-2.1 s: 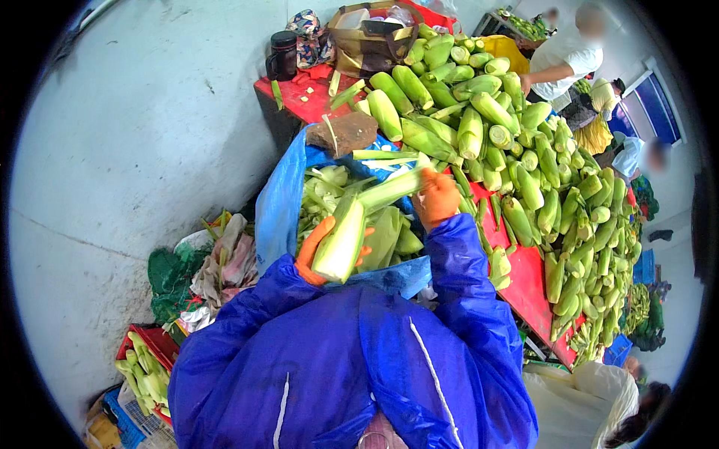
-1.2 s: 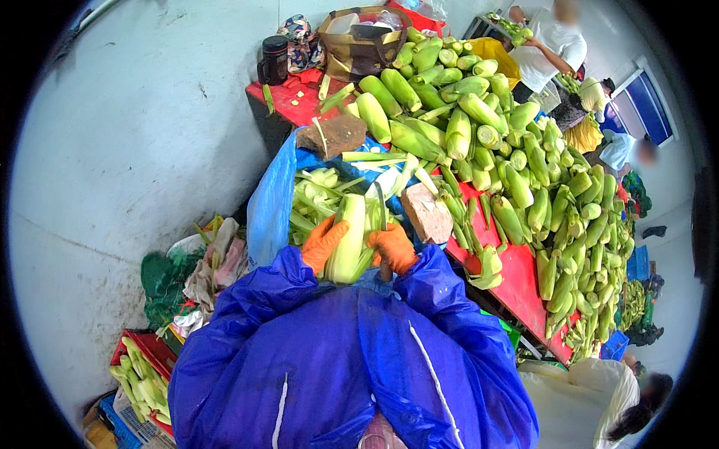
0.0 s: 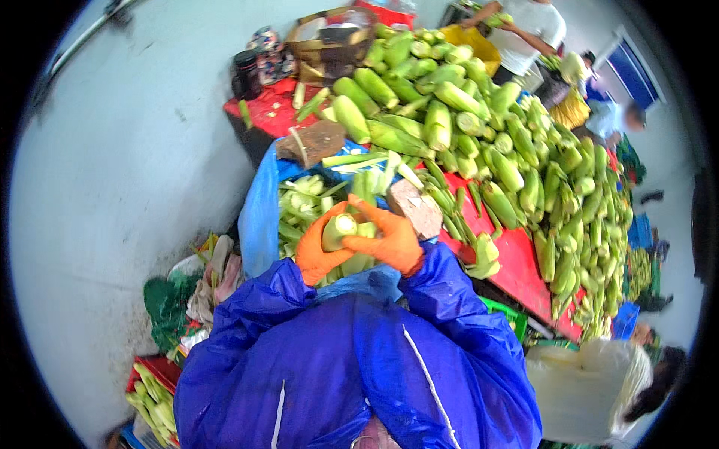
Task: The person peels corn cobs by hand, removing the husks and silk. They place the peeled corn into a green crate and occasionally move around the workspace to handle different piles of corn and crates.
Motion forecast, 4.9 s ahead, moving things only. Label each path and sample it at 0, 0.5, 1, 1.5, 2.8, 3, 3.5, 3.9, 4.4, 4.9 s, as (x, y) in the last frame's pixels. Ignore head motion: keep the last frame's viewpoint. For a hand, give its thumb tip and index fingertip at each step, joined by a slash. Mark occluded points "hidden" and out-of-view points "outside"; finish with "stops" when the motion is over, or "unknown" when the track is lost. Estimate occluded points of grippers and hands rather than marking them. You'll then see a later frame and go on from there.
small knife: hidden (417, 256) (411, 239) (384, 220) (352, 207) (369, 208) (429, 227) (344, 215) (363, 213) (400, 228)
corn cob: (339, 232) (381, 254) (378, 250) (358, 239) (327, 245) (330, 234) (282, 214) (322, 236) (321, 225) (330, 217)
left hand: (353, 251)/(341, 209) (394, 266)/(389, 226) (389, 269)/(377, 222) (369, 261)/(352, 219) (326, 230)/(336, 210) (322, 221)/(324, 199) (257, 190)/(267, 178) (308, 204)/(325, 190) (321, 214)/(318, 198) (346, 224)/(318, 179)
right hand: (351, 240)/(355, 201) (396, 251)/(398, 240) (392, 247)/(394, 259) (371, 236)/(371, 248) (341, 229)/(337, 227) (350, 221)/(346, 219) (408, 217)/(404, 219) (330, 229)/(336, 225) (350, 225)/(344, 222) (343, 213)/(357, 201)

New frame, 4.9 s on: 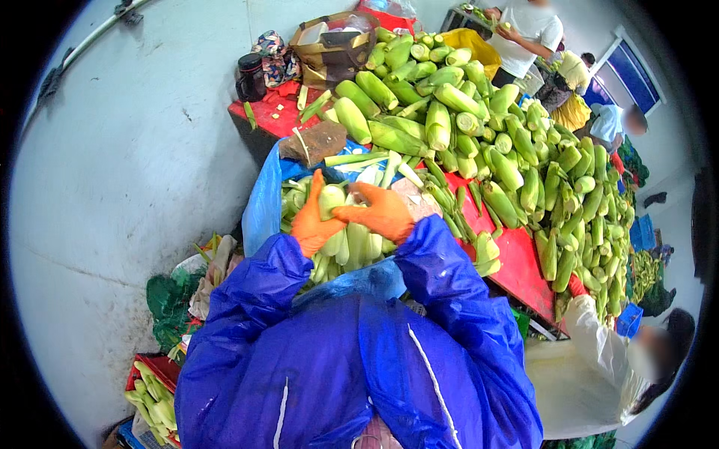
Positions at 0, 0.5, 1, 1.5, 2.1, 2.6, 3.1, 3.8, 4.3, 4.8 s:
small knife: (400, 225) (436, 241) (476, 342) (450, 405) (485, 307) (500, 213) (495, 205) (360, 238) (346, 244) (340, 249)
corn cob: (331, 213) (393, 243) (469, 314) (450, 399) hidden hidden hidden hidden hidden hidden
corn cob: (500, 204) (500, 204) (500, 204) (500, 204) (500, 204) (491, 203) (474, 203) (337, 221) (335, 232) (330, 241)
left hand: (347, 220)/(320, 177) (367, 271)/(357, 264) (365, 204)/(360, 223) (286, 186)/(286, 187) (309, 238)/(302, 216) (272, 263)/(267, 257) (423, 218)/(432, 178) (312, 204)/(337, 197) (314, 210)/(336, 206) (314, 219)/(341, 217)
right hand: (345, 209)/(359, 198) (426, 214)/(416, 211) (492, 332)/(482, 326) (437, 407)/(441, 407) (501, 274)/(499, 271) (495, 226)/(506, 224) (488, 210)/(482, 230) (384, 238)/(366, 197) (367, 235)/(346, 193) (344, 260)/(333, 216)

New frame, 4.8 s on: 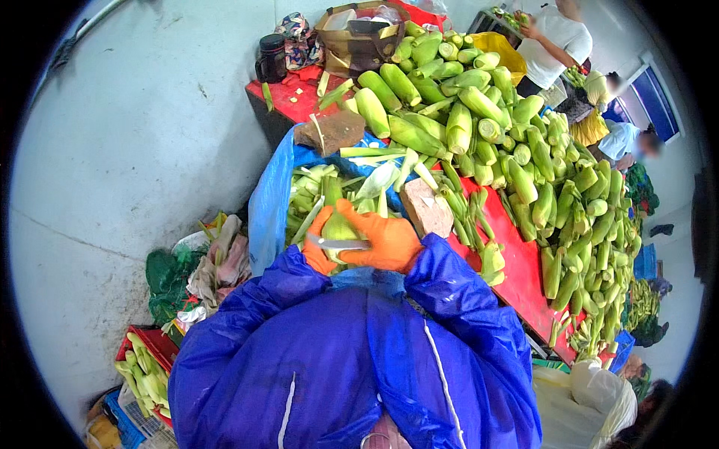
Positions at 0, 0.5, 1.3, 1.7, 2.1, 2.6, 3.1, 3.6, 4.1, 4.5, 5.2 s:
small knife: (348, 244) (362, 209) (374, 221) (387, 220) (389, 217) (379, 213) (382, 216) (396, 215) (349, 210) (366, 204) (392, 190)
corn cob: (339, 233) (339, 238) (346, 238) (350, 230) (343, 231) (352, 227) (349, 221) (311, 214) (325, 230) (336, 238) (324, 226)
left hand: (326, 209)/(353, 210) (321, 213)/(346, 213) (348, 221)/(354, 211) (347, 221)/(346, 204) (351, 226)/(347, 208) (364, 241)/(330, 194) (360, 227)/(336, 193) (293, 196)/(303, 190) (316, 204)/(328, 180) (329, 209)/(342, 184) (338, 223)/(326, 185)
right hand: (351, 256)/(346, 209) (359, 210)/(360, 204) (356, 238)/(360, 239) (370, 231)/(369, 232) (370, 232)/(369, 235) (359, 225)/(368, 236) (368, 229)/(366, 233) (384, 217)/(379, 226) (338, 223)/(347, 209) (352, 222)/(345, 216) (369, 205)/(378, 188)

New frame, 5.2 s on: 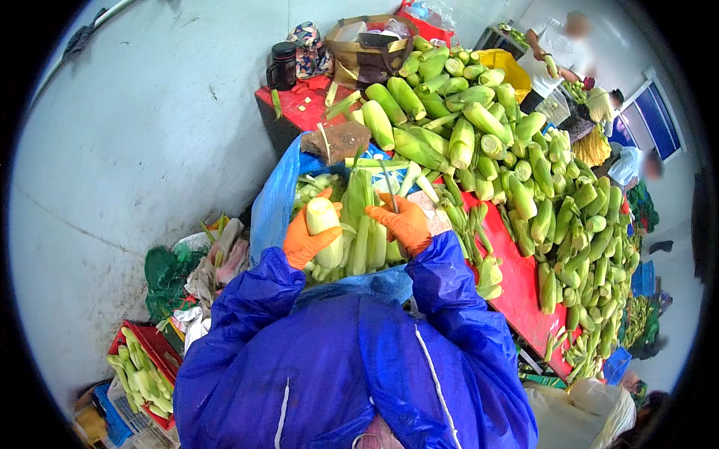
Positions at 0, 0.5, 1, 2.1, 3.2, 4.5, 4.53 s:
small knife: (392, 200) (457, 248) (479, 423) (547, 263) (496, 254) (392, 239) (392, 239)
corn cob: (325, 232) (409, 251) (458, 399) hidden hidden hidden hidden
corn cob: (520, 232) (520, 232) (520, 232) (520, 232) (450, 246) (350, 240) (351, 240)
left hand: (339, 230)/(328, 193) (382, 275)/(391, 235) (401, 252)/(403, 243) (378, 233)/(375, 220) (462, 263)/(475, 205) (329, 216)/(359, 217) (329, 216)/(361, 216)
right hand: (370, 214)/(378, 198) (435, 249)/(429, 239) (480, 406)/(469, 411) (536, 257)/(537, 258) (486, 245)/(483, 226) (378, 251)/(377, 216) (379, 246)/(379, 207)

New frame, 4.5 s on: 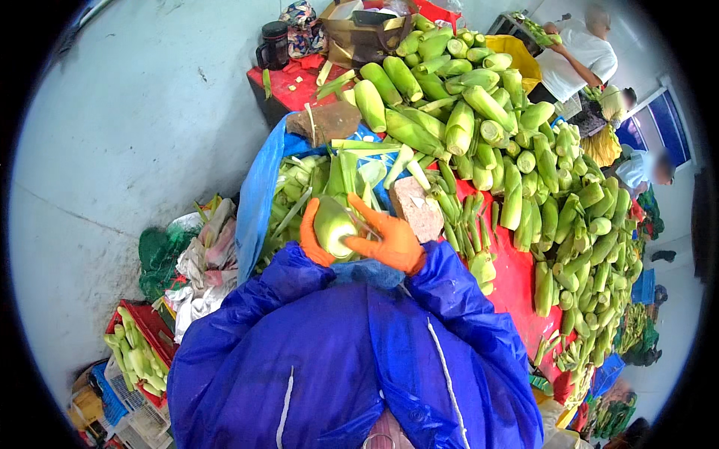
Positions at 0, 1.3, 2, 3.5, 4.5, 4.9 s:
small knife: (370, 229) (361, 220) (378, 225) (361, 192) (393, 174) (409, 166)
corn cob: (334, 227) (332, 235) (342, 234) (328, 219) (329, 180) (359, 184)
left hand: (309, 201)/(343, 202) (309, 210)/(339, 216) (333, 214)/(328, 199) (325, 206)/(339, 186) (341, 200)/(312, 151) (336, 224)/(326, 173)
right hand: (355, 237)/(357, 194) (335, 229)/(337, 235) (362, 230)/(361, 232) (345, 206)/(344, 206) (327, 190)/(342, 160) (391, 156)/(372, 149)

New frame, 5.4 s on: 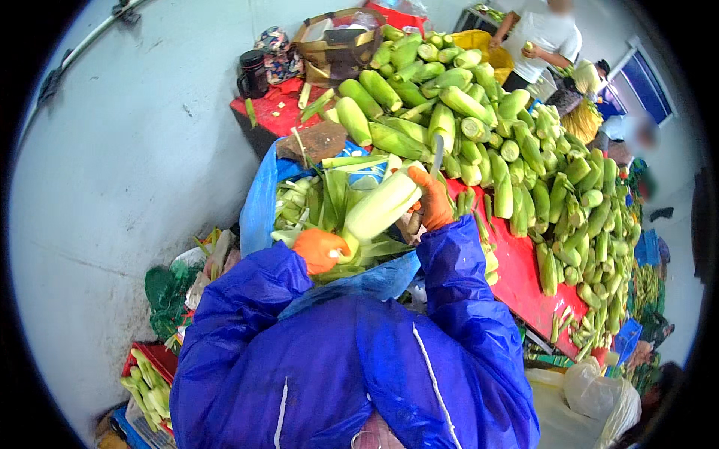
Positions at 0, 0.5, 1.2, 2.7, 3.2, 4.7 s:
small knife: (430, 180) (435, 228) (474, 348) (460, 359) (466, 333) (453, 235)
corn cob: (382, 205) (404, 220) (453, 324) (456, 356) (464, 330) hidden
corn cob: (502, 189) (502, 189) (502, 189) (502, 189) (502, 189) (416, 202)
left hand: (341, 256)/(343, 251) (391, 228)/(399, 214) (293, 197)/(291, 181) (306, 188)/(306, 183) (302, 194)/(302, 189) (383, 191)/(395, 186)
right hand: (414, 172)/(399, 178) (432, 207)/(416, 211) (474, 331)/(468, 327) (449, 368)/(478, 365) (458, 339)/(472, 340) (456, 215)/(437, 237)

